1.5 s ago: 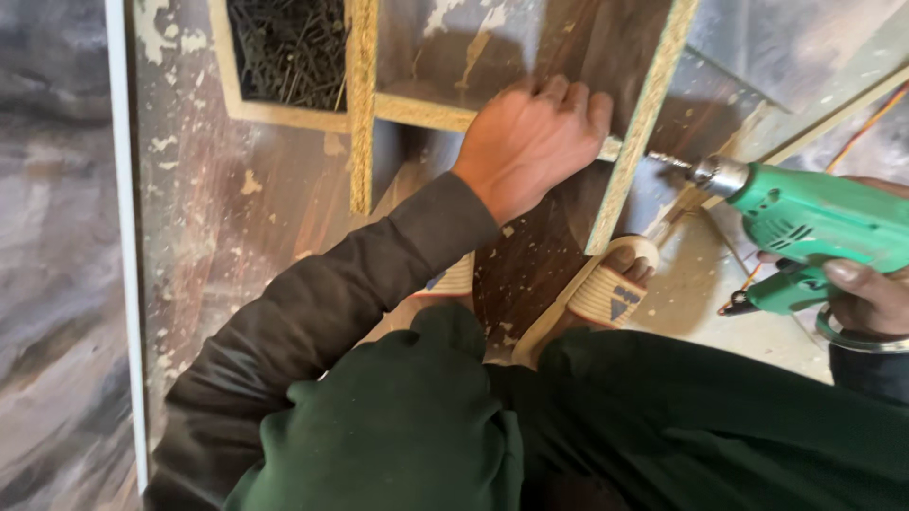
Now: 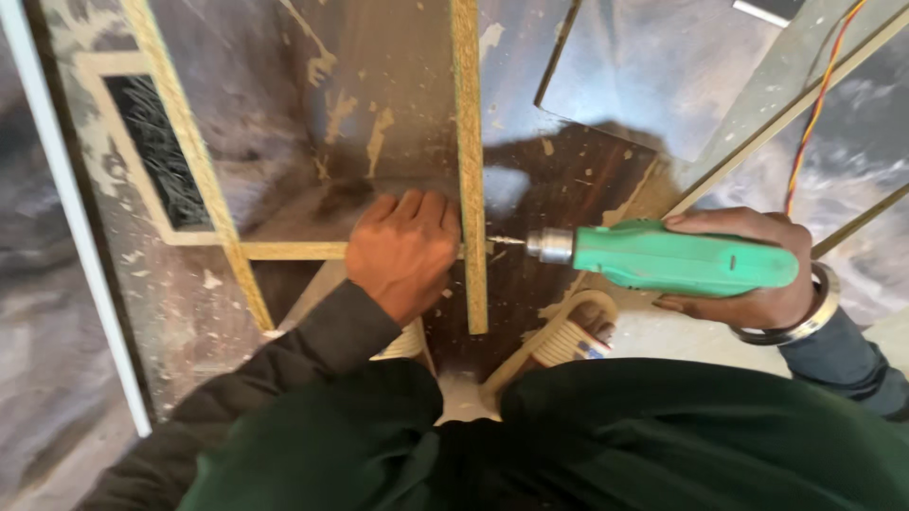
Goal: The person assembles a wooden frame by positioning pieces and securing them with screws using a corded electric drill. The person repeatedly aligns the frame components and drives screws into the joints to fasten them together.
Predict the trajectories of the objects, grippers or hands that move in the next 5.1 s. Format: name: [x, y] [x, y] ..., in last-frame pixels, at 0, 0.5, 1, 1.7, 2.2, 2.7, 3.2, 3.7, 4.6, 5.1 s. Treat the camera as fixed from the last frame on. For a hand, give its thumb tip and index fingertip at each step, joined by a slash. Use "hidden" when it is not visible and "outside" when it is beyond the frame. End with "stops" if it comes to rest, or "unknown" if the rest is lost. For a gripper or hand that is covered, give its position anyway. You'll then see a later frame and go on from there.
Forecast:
green corded electric drill: [668, 260] [678, 283] [678, 265] [727, 293] [665, 228] [675, 205] [663, 252] stops
wooden frame of laminated boards: [348, 163] [351, 162] [348, 168] [355, 172] [358, 183] [321, 235] [339, 223] [334, 262] [375, 270] [384, 195]
left hand: [427, 245]/[436, 231] [435, 239]/[433, 240] [445, 229]/[443, 231] [430, 251]/[445, 220] [410, 240]/[434, 209] [277, 247]/[236, 218] [213, 243]/[255, 174] [93, 381]/[117, 254] outside outside
right hand: [669, 306]/[677, 227] [671, 305]/[672, 229] [659, 303]/[667, 224] [687, 323]/[713, 253] [652, 240]/[641, 185] [645, 241]/[688, 221] [475, 290]/[464, 206] [586, 406]/[597, 315] [546, 322]/[578, 243] [456, 227]/[474, 166]

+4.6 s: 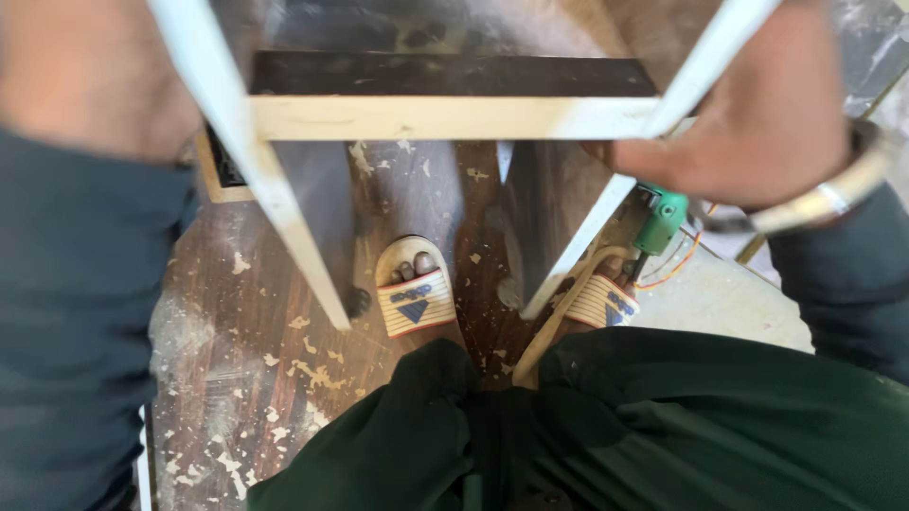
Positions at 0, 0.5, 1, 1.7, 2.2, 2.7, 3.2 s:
green corded electric drill: [662, 216] [662, 216] [662, 216] [662, 216] [662, 216] [662, 216] [655, 165]
wooden frame of laminated boards: [454, 121] [435, 117] [435, 150] [437, 181] [438, 183] [448, 152] [448, 148]
left hand: outside outside [371, 27]/outside [473, 113]/[471, 108] [477, 118]/[476, 103] [473, 126]/[466, 33] [271, 130]/[259, 122]
right hand: [613, 153]/[646, 28] [504, 131]/[515, 81] [502, 174]/[539, 67] [518, 248]/[532, 165] [517, 230]/[529, 153] [547, 195]/[565, 98] [642, 197]/[661, 198]

